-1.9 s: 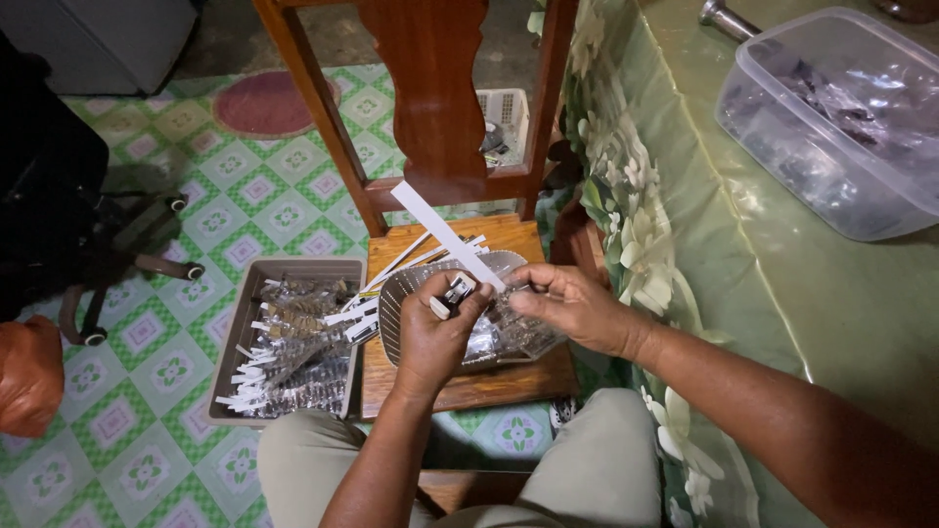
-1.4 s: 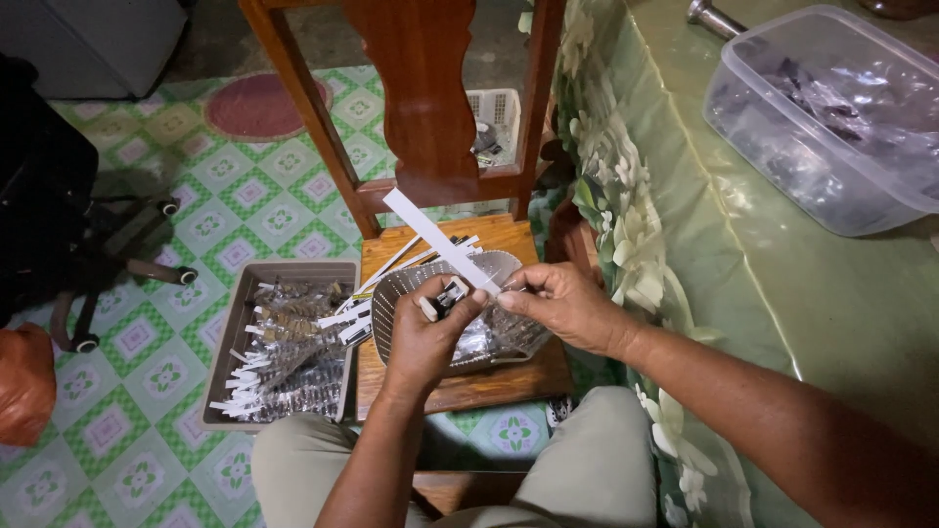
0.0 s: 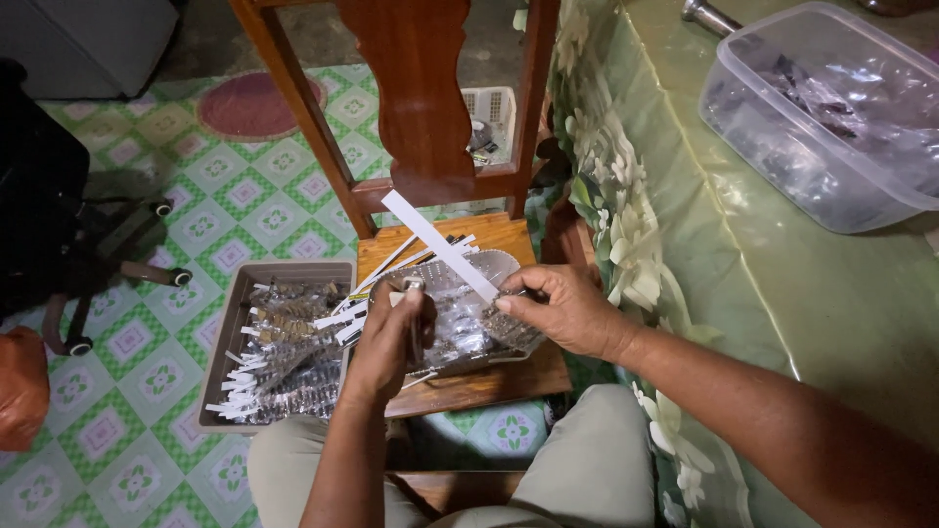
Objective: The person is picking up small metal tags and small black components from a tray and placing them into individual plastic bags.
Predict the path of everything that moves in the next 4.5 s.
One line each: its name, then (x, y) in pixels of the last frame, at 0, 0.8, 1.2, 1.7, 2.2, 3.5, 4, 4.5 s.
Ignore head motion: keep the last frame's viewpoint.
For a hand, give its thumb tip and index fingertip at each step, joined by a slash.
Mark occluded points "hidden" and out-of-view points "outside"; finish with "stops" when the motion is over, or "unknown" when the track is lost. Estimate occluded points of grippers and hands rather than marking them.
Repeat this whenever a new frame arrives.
white card strip with small packets attached: (449, 255) (430, 294) (429, 307) (424, 310) (433, 311) (461, 248) (465, 243) (471, 233)
small black and white stapler: (408, 295) (438, 313) (458, 318) (458, 317) (469, 318) hidden hidden hidden
left hand: (408, 292)/(414, 290) (468, 337)/(447, 280) (474, 336)/(461, 297) (478, 334)/(466, 305) (486, 337)/(476, 316) unknown
right hand: (499, 302)/(498, 292) (492, 316)/(491, 314) (494, 319)/(491, 318) (489, 334)/(483, 316) (487, 330)/(484, 302) (514, 290)/(502, 252) (518, 283)/(505, 248) (524, 275)/(512, 238)

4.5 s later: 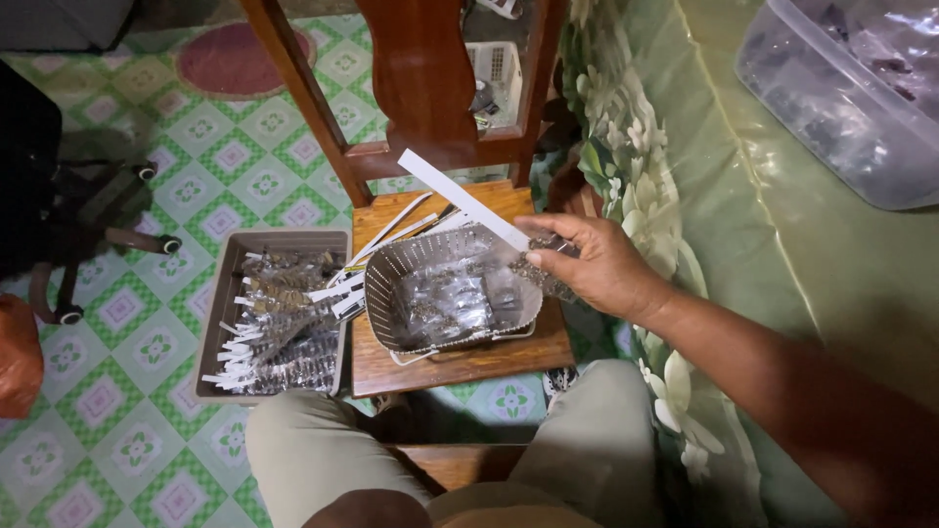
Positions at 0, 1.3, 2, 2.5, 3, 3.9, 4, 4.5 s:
white card strip with small packets attached: (474, 207) (487, 186) (491, 182) stops
small black and white stapler: hidden (481, 290) (458, 291) (479, 269) (478, 272) (469, 280) (469, 287) (445, 274)
left hand: outside/(272, 452) (492, 307)/(471, 287) (469, 312)/(455, 295) (487, 284)/(482, 260) (480, 284)/(480, 263) (468, 288)/(474, 274) (472, 296)/(476, 279) (461, 293)/(461, 284)
right hand: (531, 254)/(519, 213) (532, 239)/(528, 203) (539, 234)/(535, 193) (542, 233)/(537, 194) (541, 233)/(535, 198) (542, 232)/(538, 197) (544, 232)/(539, 196) (545, 232)/(539, 187)

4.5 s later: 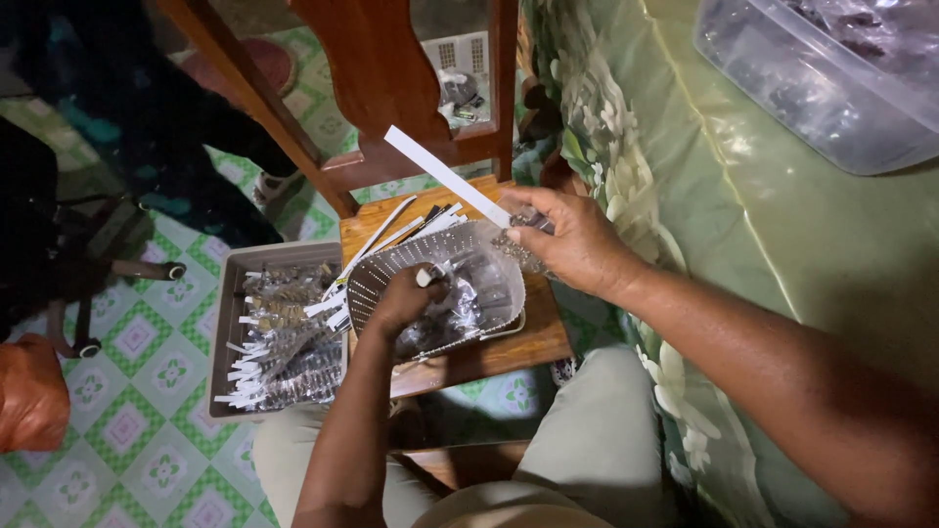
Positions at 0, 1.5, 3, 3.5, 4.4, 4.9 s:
white card strip with small packets attached: (456, 183) (406, 252) (413, 236) (407, 252) stops
small black and white stapler: (428, 277) (461, 349) (358, 345) (371, 302) (386, 300) (389, 303)
small clear plastic packet: hidden (438, 303) hidden (447, 294) (457, 301) (466, 315)
left hand: (446, 295)/(447, 286) (467, 310)/(466, 311) (394, 338)/(388, 343) (427, 293)/(421, 285) (435, 284)/(427, 280) (431, 290)/(427, 299)
right hand: (512, 230)/(501, 184) (479, 306)/(462, 296) (478, 291)/(446, 227) (470, 297)/(447, 262) (466, 303)/(444, 266) (454, 302)/(441, 275)

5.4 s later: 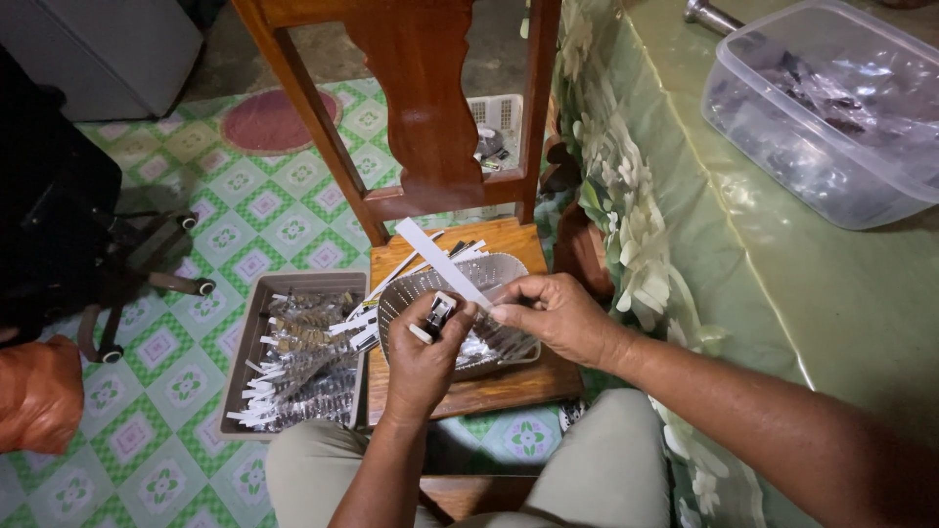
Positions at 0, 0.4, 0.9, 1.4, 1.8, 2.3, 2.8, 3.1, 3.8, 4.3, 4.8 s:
white card strip with small packets attached: (449, 271) (454, 269) (445, 283) (429, 315) (423, 334) (422, 330) (430, 339) (431, 342) (446, 284) (476, 242) (498, 218)
small black and white stapler: (434, 317) (403, 301) (429, 317) (445, 333) (457, 332) (460, 335) (470, 337) (471, 343) (423, 309) (416, 302) (436, 295)
small clear plastic packet: (502, 331) (502, 332) (499, 336) (490, 338) hidden hidden hidden hidden (507, 331) (520, 306) (540, 291)
left hand: (472, 306)/(469, 313) (431, 303)/(428, 289) (450, 347)/(432, 300) (465, 355)/(445, 325) (463, 353)/(464, 341) (466, 352)/(456, 334) (469, 352)/(459, 345) (472, 358)/(460, 352) (440, 330)/(427, 307) (423, 319)/(412, 302) (458, 310)/(443, 294)
right hand: (491, 314)/(488, 303) (493, 310)/(490, 302) (490, 314)/(486, 308) (486, 329)/(487, 327) (485, 340)/(487, 336) (484, 344)/(484, 337) (484, 363)/(470, 310) (481, 366)/(475, 330) (493, 323)/(482, 291) (508, 286)/(509, 272) (526, 260)/(529, 255)

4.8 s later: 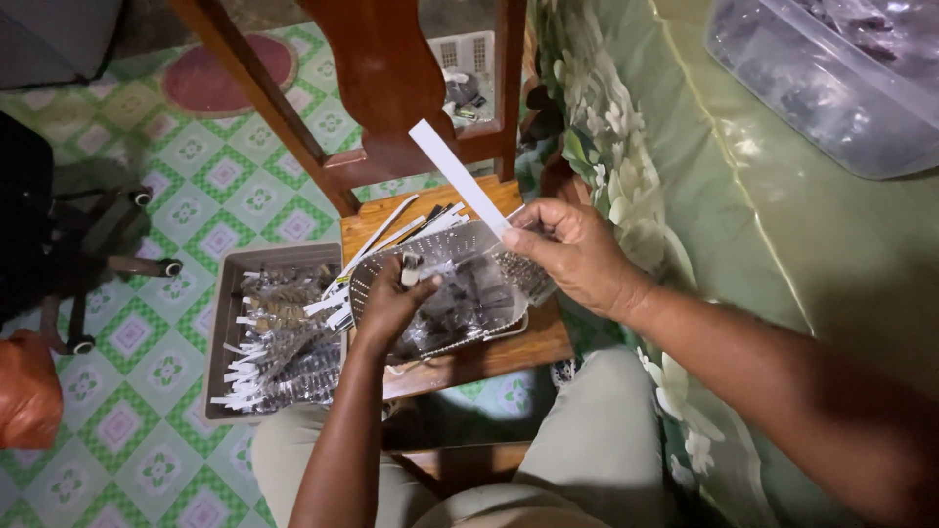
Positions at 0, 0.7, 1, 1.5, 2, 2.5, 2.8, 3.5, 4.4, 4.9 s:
white card strip with small packets attached: (467, 186) (487, 158) (482, 165) (479, 165) (477, 168) (477, 171) (483, 176) (449, 228) (471, 186) (448, 225)
small black and white stapler: (409, 270) (439, 260) (438, 289) (445, 292) (412, 312) (415, 306) (414, 278) (407, 259) (408, 305) (413, 309)
small clear plastic packet: (519, 268) (533, 240) (529, 244) (527, 245) (526, 247) (526, 250) (528, 251) hidden hidden hidden
small clear plastic packet: hidden hidden hidden hidden hidden hidden (430, 300) (462, 280) (472, 279) (475, 285)
left hand: (435, 284)/(417, 267) (439, 276)/(437, 267) (450, 307)/(439, 295) (455, 313)/(445, 298) (404, 309)/(397, 307) (417, 318)/(418, 305) (429, 307)/(429, 293) (459, 276)/(444, 264) (449, 302)/(439, 297) (445, 309)/(444, 304)
right hand: (502, 234)/(505, 228) (515, 208)/(520, 201) (514, 211)/(515, 205) (514, 214)/(515, 208) (512, 214)/(513, 210) (513, 215)/(513, 207) (523, 218)/(516, 175) (490, 291)/(481, 279) (490, 271)/(488, 252) (485, 281)/(473, 276)

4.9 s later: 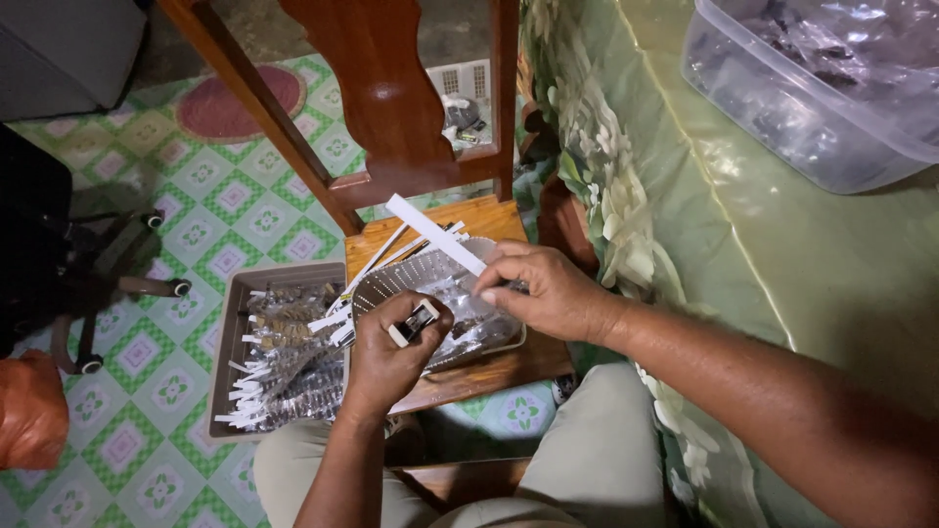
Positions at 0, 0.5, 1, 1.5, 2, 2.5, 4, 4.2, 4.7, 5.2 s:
white card strip with small packets attached: (446, 242) (437, 257) (433, 257) (432, 256) (435, 254) (443, 256) (435, 268) (433, 269) (425, 282) (419, 308)
small black and white stapler: (414, 323) (404, 297) (405, 294) (406, 296) (414, 298) (420, 302) (411, 290) (416, 302) (426, 307) (441, 308)
left hand: (444, 323)/(443, 318) (452, 290)/(446, 287) (447, 285)/(441, 279) (450, 285)/(441, 279) (448, 288)/(443, 283) (451, 291)/(444, 288) (430, 305)/(424, 284) (438, 321)/(419, 270) (458, 323)/(433, 278) (454, 333)/(436, 303)
right hand: (482, 295)/(471, 291) (496, 291)/(454, 239) (495, 301)/(450, 241) (499, 298)/(446, 246) (481, 309)/(448, 240) (479, 300)/(449, 234) (478, 299)/(443, 232) (479, 301)/(445, 228) (481, 305)/(441, 239) (485, 313)/(446, 258)

